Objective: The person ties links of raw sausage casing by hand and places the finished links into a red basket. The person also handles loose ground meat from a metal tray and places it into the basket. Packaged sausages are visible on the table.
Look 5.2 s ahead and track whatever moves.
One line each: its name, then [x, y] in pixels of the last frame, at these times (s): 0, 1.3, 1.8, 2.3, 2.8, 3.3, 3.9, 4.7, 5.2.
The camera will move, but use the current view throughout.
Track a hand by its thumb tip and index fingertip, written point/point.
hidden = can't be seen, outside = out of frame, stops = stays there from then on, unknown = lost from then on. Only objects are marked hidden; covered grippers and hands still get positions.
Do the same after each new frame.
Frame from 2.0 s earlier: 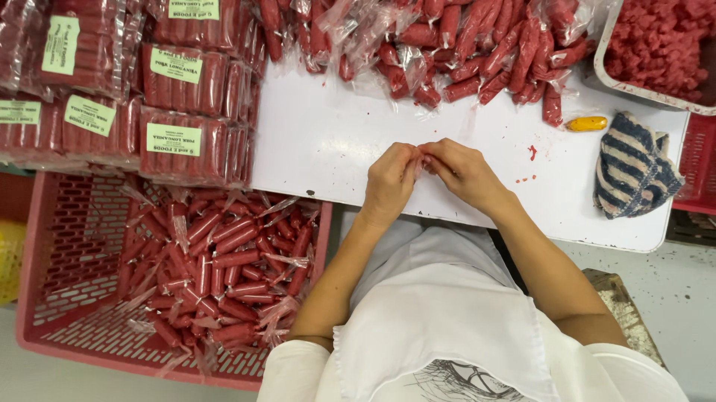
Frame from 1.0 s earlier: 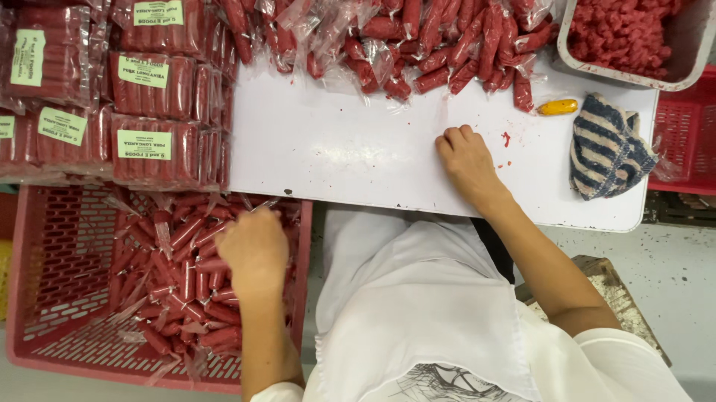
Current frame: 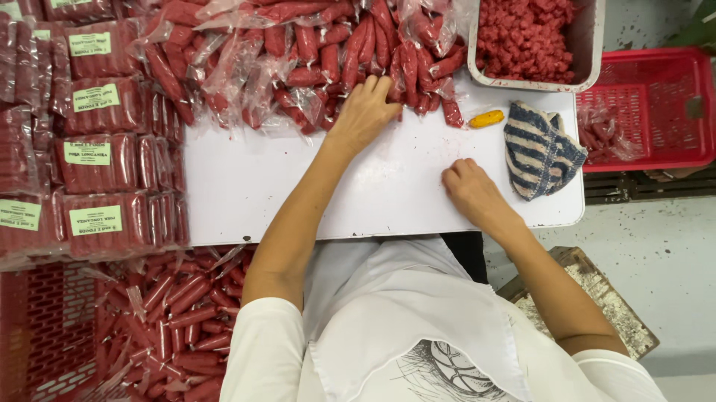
red sausage link in clear casing: [386, 103] [426, 176] [353, 164] [367, 181] [356, 187] [371, 176] [388, 185] hidden hidden
red sausage link in clear casing: hidden hidden hidden hidden hidden hidden hidden [379, 130] [322, 185]
left hand: [396, 109]/[386, 109] [434, 135]/[438, 151] [330, 178]/[326, 168] [365, 164]/[364, 157] [350, 171]/[348, 170] [360, 174]/[367, 174] [397, 172]/[400, 175] [391, 122]/[388, 110] [319, 165]/[337, 166]
right hand: [450, 183]/[453, 181] [416, 85]/[425, 92] [347, 174]/[355, 165] [384, 167]/[367, 171] [361, 177]/[354, 166] [374, 165]/[372, 164] [418, 122]/[420, 122] [397, 102]/[402, 102] [359, 139]/[325, 112]

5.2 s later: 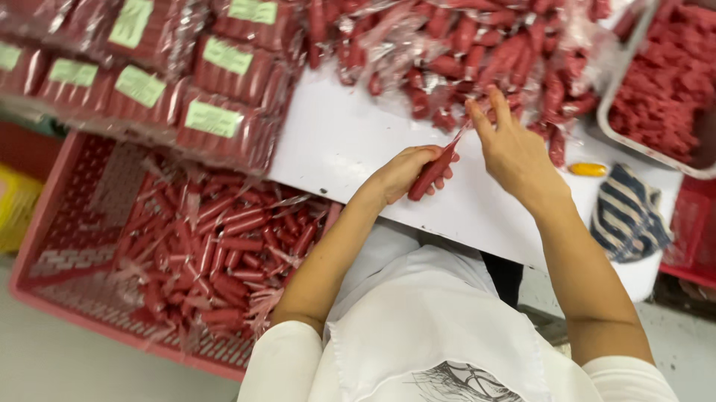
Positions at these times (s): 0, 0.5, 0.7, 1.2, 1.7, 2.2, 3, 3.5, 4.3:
red sausage link in clear casing: [432, 172] [510, 173] [559, 191] [484, 160] [493, 153] [493, 183] [480, 178] [498, 191] hidden
left hand: [440, 151]/[453, 160] [533, 156]/[525, 173] [599, 171]/[583, 179] [489, 155]/[489, 164] [473, 170]/[471, 163] [497, 179]/[496, 173] [480, 170]/[487, 173] [510, 186]/[509, 189] [536, 57]/[544, 43]
right hand: [491, 143]/[475, 105] [524, 163]/[545, 162] [634, 160]/[627, 166] [609, 131]/[581, 99] [476, 183]/[481, 182] [505, 176]/[499, 179] [486, 173]/[484, 168] [551, 158]/[548, 158] [524, 201]/[518, 200]

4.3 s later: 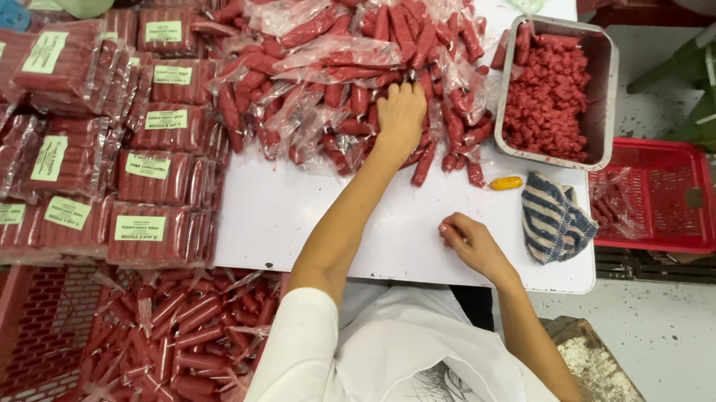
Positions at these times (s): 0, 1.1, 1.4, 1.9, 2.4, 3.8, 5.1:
red sausage link in clear casing: [405, 89] [475, 219] [518, 215] [461, 252] [370, 230] [417, 224] [406, 237]
left hand: [415, 103]/[416, 91] [486, 208]/[496, 213] [524, 216]/[522, 221] [478, 227]/[462, 236] [373, 205]/[384, 216] [410, 212]/[410, 213] [410, 236]/[414, 239]
right hand: [444, 229]/[440, 229] [502, 219]/[496, 187] [526, 220]/[533, 224] [501, 219]/[510, 218] [539, 130]/[520, 93] [418, 211]/[418, 197] [423, 192]/[425, 195]

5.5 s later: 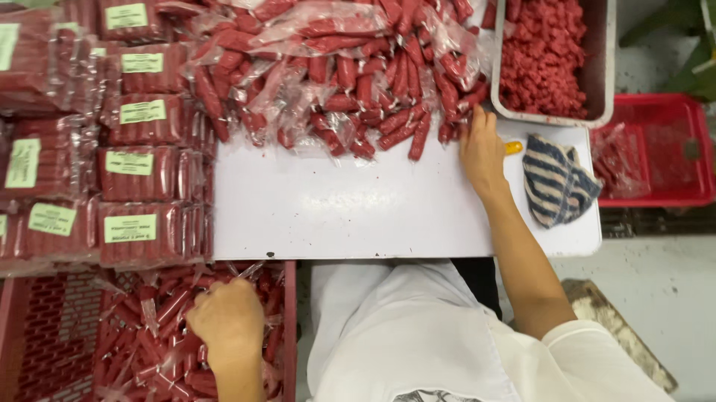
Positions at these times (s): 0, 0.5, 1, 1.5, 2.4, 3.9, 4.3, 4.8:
red sausage link in clear casing: [468, 121] [436, 210] [408, 184] [429, 192] [441, 201] [434, 212] [402, 194] [440, 197]
left hand: [243, 297]/[237, 299] [447, 166]/[448, 185] [413, 160]/[429, 160] [444, 161]/[440, 171] [458, 198]/[456, 195] [441, 191]/[434, 190] [394, 189]/[396, 197] [454, 192]/[448, 193]
right hand: [464, 125]/[476, 104] [458, 156]/[464, 158] [469, 130]/[425, 100] [442, 168]/[452, 160] [535, 164]/[535, 164] [441, 194]/[438, 188] [406, 190]/[397, 185] [447, 184]/[446, 185]

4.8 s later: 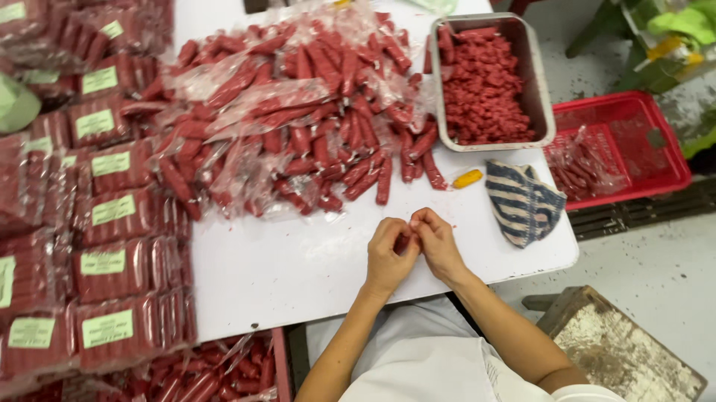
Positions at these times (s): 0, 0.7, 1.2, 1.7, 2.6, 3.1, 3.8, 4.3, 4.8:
red sausage link in clear casing: [406, 238] [365, 247] hidden hidden hidden hidden hidden hidden hidden
red sausage link in clear casing: hidden hidden hidden hidden [379, 179] [382, 227] [387, 216] [412, 253] [367, 255]
bunch of red sausage links: hidden hidden [402, 177] [381, 216] [329, 235] stops
left hand: [415, 233]/[409, 236] [368, 239]/[376, 238] outside [380, 230]/[376, 217] [376, 204]/[359, 177] [385, 220]/[391, 223] [383, 217]/[394, 220] [391, 256]/[391, 244] [375, 257]/[378, 245]
right hand: [413, 222]/[412, 223] [393, 161]/[392, 162] [388, 119]/[397, 115] [379, 197]/[374, 176] [378, 181]/[386, 171] [397, 209]/[387, 207] [410, 176]/[385, 162] [406, 250]/[396, 246] [385, 254]/[387, 258]

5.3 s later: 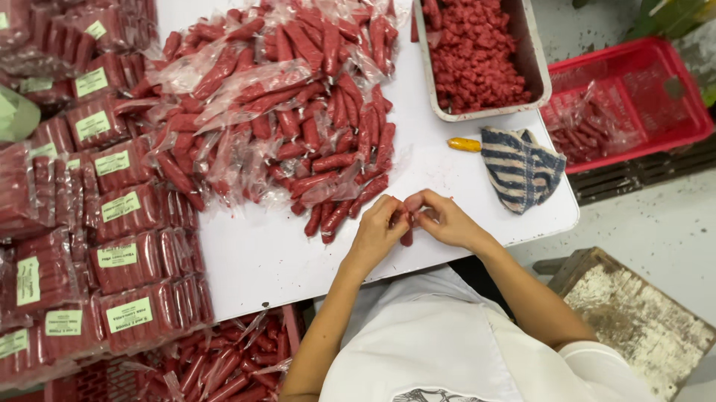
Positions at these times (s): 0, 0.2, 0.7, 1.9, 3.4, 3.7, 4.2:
red sausage link in clear casing: [405, 228] [413, 232] [388, 236] [242, 343] hidden hidden hidden
red sausage link in clear casing: hidden hidden hidden hidden [393, 240] [437, 246] [373, 204]
left hand: [406, 217]/[404, 213] [406, 218]/[405, 214] [378, 213]/[384, 213] [255, 331]/[257, 332] [398, 206]/[392, 217] [453, 214]/[445, 229] [377, 202]/[379, 202]
right hand: [415, 216]/[407, 207] [410, 218]/[406, 209] [391, 219]/[383, 209] [394, 179]/[378, 165] [403, 196]/[407, 190] [494, 121]/[490, 124] [426, 130]/[409, 128]

